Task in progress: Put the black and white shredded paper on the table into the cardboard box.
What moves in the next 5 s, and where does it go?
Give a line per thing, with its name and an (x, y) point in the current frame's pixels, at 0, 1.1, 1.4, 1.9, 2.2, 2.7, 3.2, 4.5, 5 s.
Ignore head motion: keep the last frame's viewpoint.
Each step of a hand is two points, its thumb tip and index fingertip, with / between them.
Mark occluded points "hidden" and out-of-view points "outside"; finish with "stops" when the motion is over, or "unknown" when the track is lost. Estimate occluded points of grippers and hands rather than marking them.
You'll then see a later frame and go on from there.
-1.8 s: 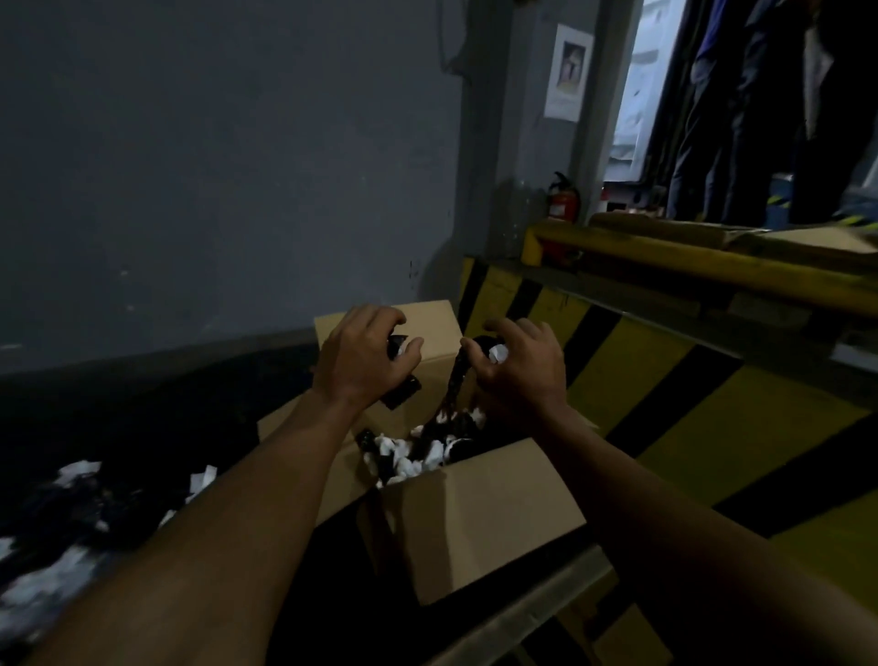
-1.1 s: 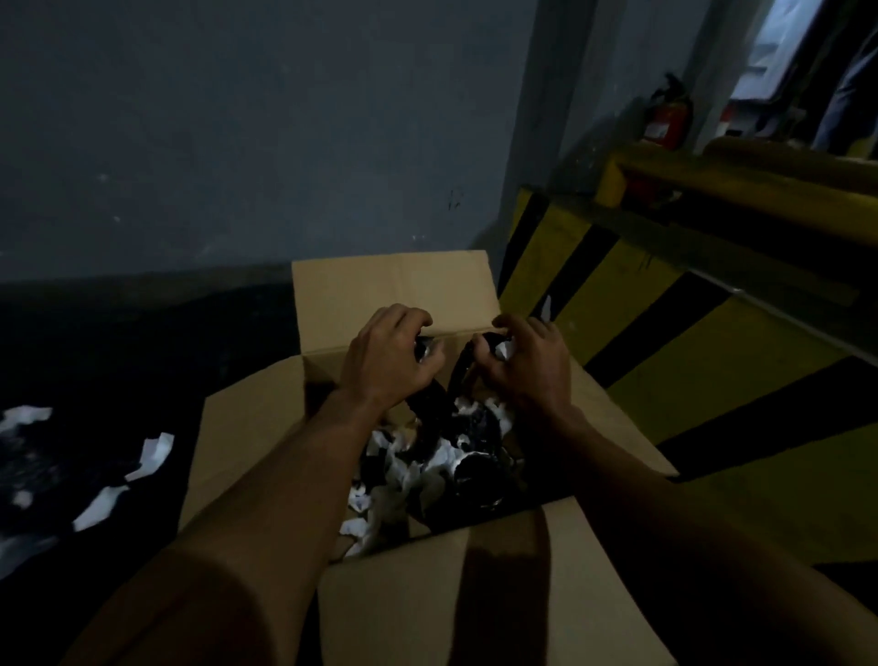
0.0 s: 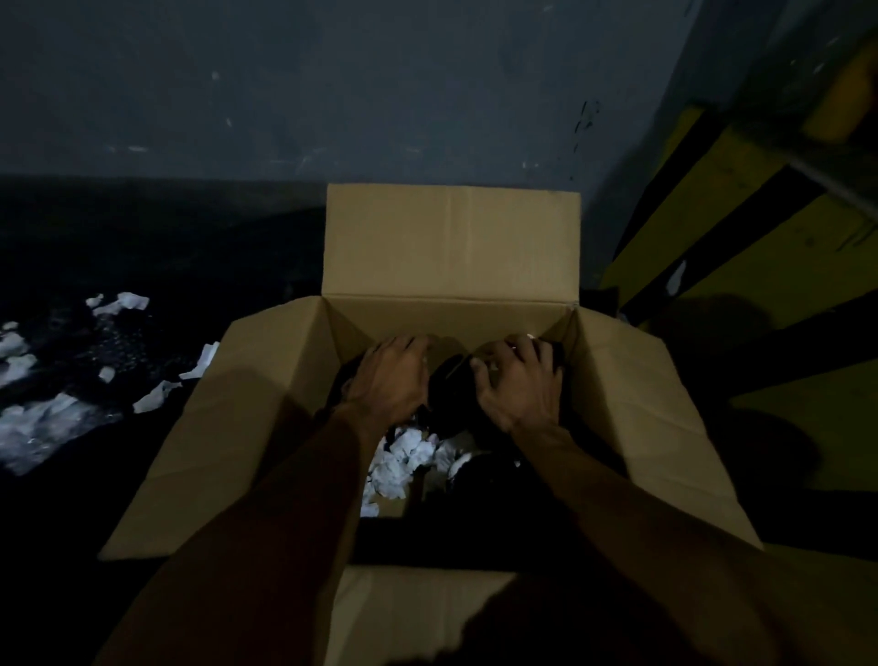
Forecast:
bunch of black bubble wrap scraps: hidden hidden hidden (39, 360) (39, 360) (39, 360) (27, 387) (115, 408) (106, 415)
left hand: (421, 355)/(426, 343) outside outside outside outside outside outside/(1, 355) (81, 403)/(69, 411) (68, 404)/(74, 404)
right hand: (482, 361)/(489, 354) (53, 408)/(89, 372) outside outside outside outside/(39, 358) outside/(23, 414) (110, 422)/(142, 398) (104, 412)/(138, 409)

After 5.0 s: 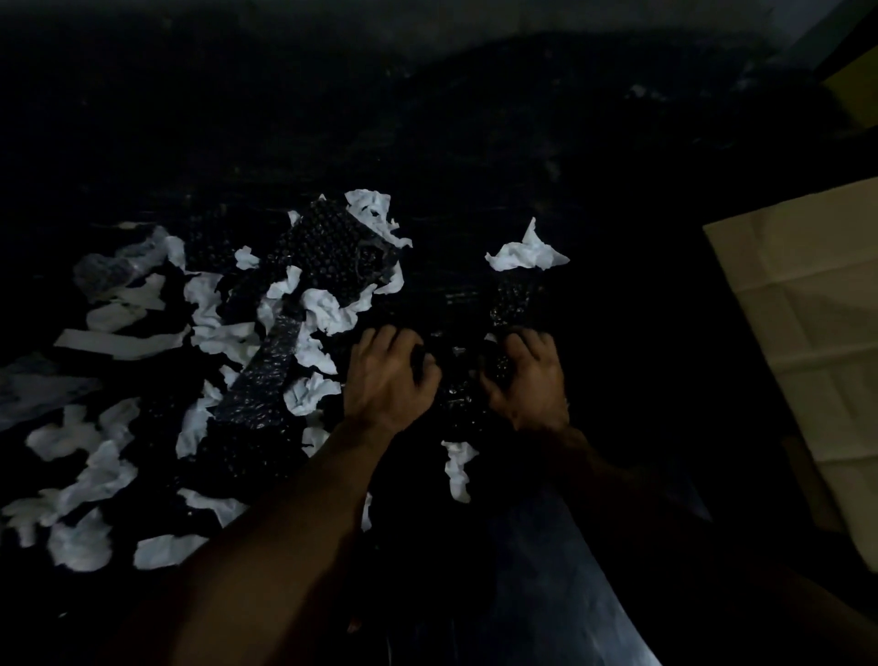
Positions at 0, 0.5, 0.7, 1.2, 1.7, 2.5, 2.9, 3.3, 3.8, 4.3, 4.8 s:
bunch of black bubble wrap scraps: (464, 364) (454, 369) (444, 342) (473, 296) outside outside outside outside outside outside outside
left hand: (422, 357)/(412, 354) (392, 389)/(417, 370) (380, 341)/(391, 310) (443, 313)/(399, 272) outside outside outside outside outside outside outside
right hand: (479, 362)/(498, 352) (477, 377)/(483, 351) (470, 320)/(484, 296) (490, 296)/(528, 274) outside outside outside outside outside outside outside

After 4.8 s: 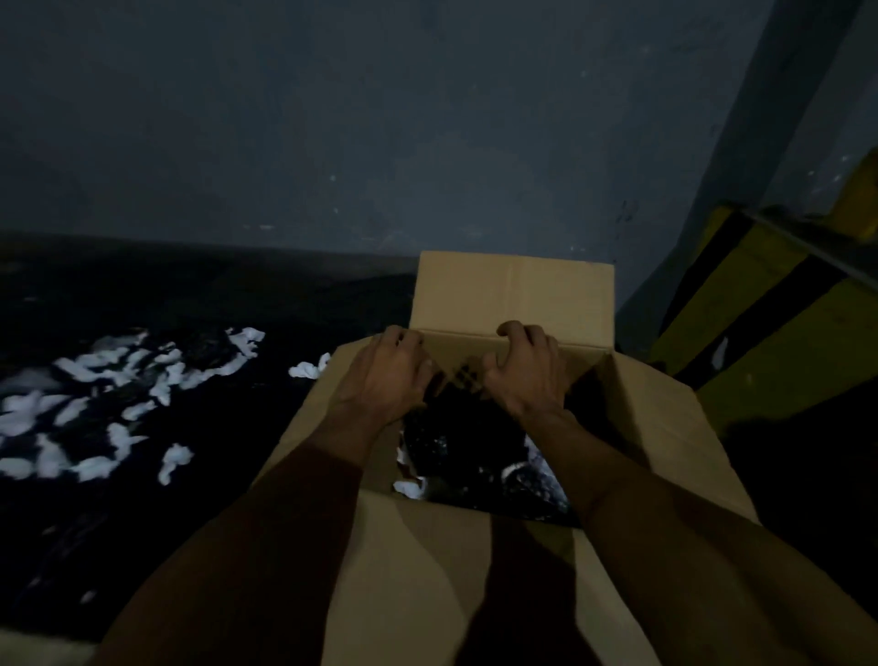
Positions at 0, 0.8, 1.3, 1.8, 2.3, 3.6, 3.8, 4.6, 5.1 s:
handful of black and white scraps: hidden hidden hidden hidden outside (26, 427) (23, 427) (31, 428) (16, 437)
handful of black and white scraps: hidden hidden hidden hidden (12, 432) (57, 448) (58, 453) (72, 442) (76, 443)
left hand: (426, 360)/(417, 343) outside outside outside outside (2, 455)/(14, 438) outside/(31, 430) (14, 434)/(41, 431) (20, 435)/(24, 435)
right hand: (491, 354)/(501, 332) outside outside outside/(39, 374) outside/(53, 408) (39, 448)/(97, 443) (45, 455)/(87, 447) (70, 439)/(86, 433) (66, 441)/(88, 435)

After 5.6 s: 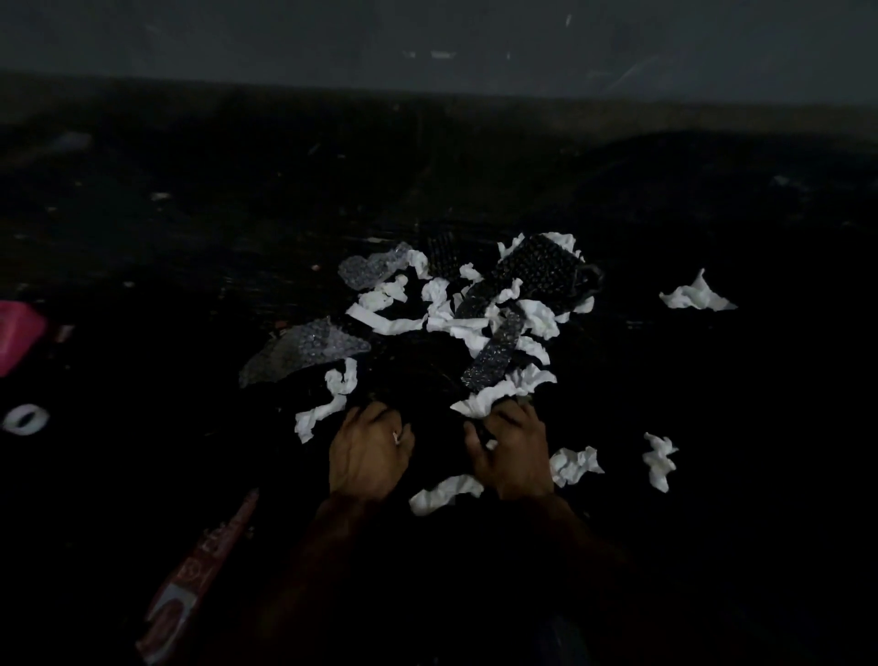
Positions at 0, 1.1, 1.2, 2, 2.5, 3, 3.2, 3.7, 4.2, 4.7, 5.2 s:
handful of black and white scraps: (394, 435) (544, 332) (643, 336) hidden outside outside outside outside hidden hidden hidden
handful of black and white scraps: (490, 439) (823, 377) outside hidden outside outside outside outside hidden hidden hidden
left hand: (411, 428)/(394, 446) (600, 333)/(561, 283) (707, 344)/(665, 283) unknown
right hand: (470, 422)/(485, 440) (720, 327)/(789, 281) (860, 348)/outside unknown

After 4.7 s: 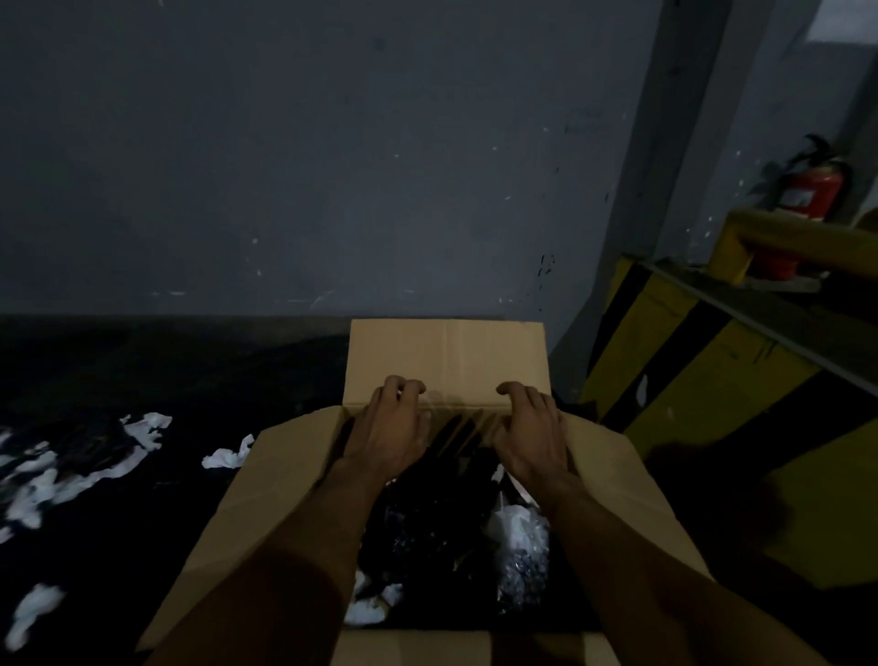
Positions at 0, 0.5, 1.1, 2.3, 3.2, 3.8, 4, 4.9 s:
handful of white paper and black strips: hidden hidden hidden hidden outside (8, 513) (24, 507) (19, 527)
left hand: (426, 411)/(423, 387) (365, 420)/(342, 385) outside outside outside outside outside outside
right hand: (499, 422)/(499, 390) (417, 398)/(433, 378) outside/(5, 457) outside outside outside/(27, 487) outside/(31, 507) outside/(20, 534)

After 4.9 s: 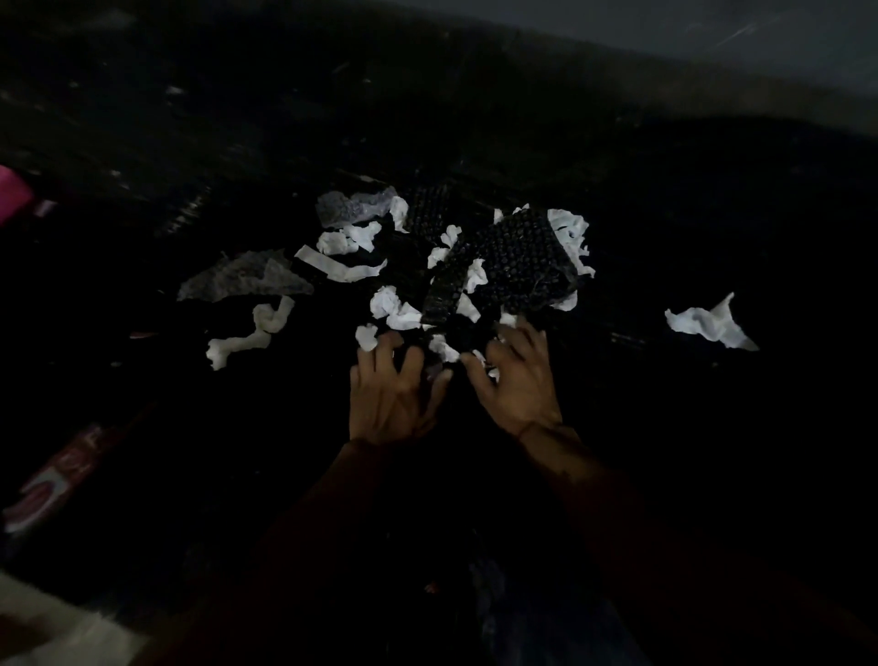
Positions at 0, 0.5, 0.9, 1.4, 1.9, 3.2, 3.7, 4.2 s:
handful of black and white scraps: (403, 352) (414, 343) (412, 349) (405, 383) (415, 343) hidden hidden outside
handful of white paper and black strips: (491, 360) (495, 362) (488, 367) (494, 371) (521, 338) hidden hidden outside
left hand: (438, 369)/(411, 363) (437, 355)/(428, 319) (433, 351)/(411, 346) (429, 387)/(417, 379) (453, 342)/(421, 318) unknown
right hand: (469, 354)/(487, 365) (493, 364)/(485, 350) (482, 365)/(483, 351) (472, 376)/(492, 374) (492, 343)/(503, 301) unknown

